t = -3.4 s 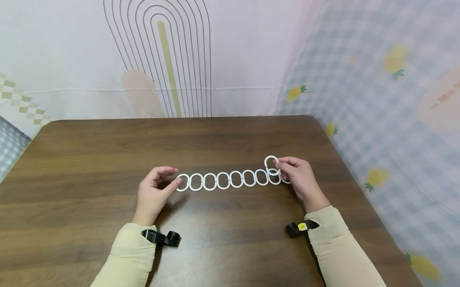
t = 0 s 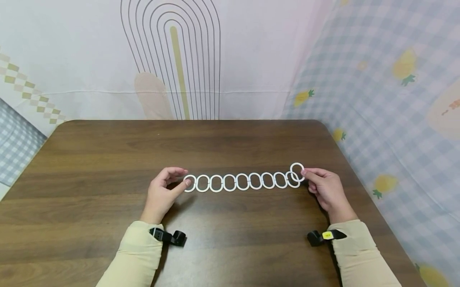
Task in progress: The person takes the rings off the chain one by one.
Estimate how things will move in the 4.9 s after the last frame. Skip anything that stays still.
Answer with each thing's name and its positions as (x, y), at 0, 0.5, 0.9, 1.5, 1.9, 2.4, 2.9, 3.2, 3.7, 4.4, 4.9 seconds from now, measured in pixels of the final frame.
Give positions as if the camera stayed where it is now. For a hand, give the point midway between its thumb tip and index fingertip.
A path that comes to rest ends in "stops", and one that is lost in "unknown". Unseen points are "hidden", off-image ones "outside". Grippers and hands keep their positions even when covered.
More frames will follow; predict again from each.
left hand: (189, 176) (189, 177) (189, 177) (189, 176) (189, 177) (199, 183) (233, 211) (250, 233) (252, 235) stops

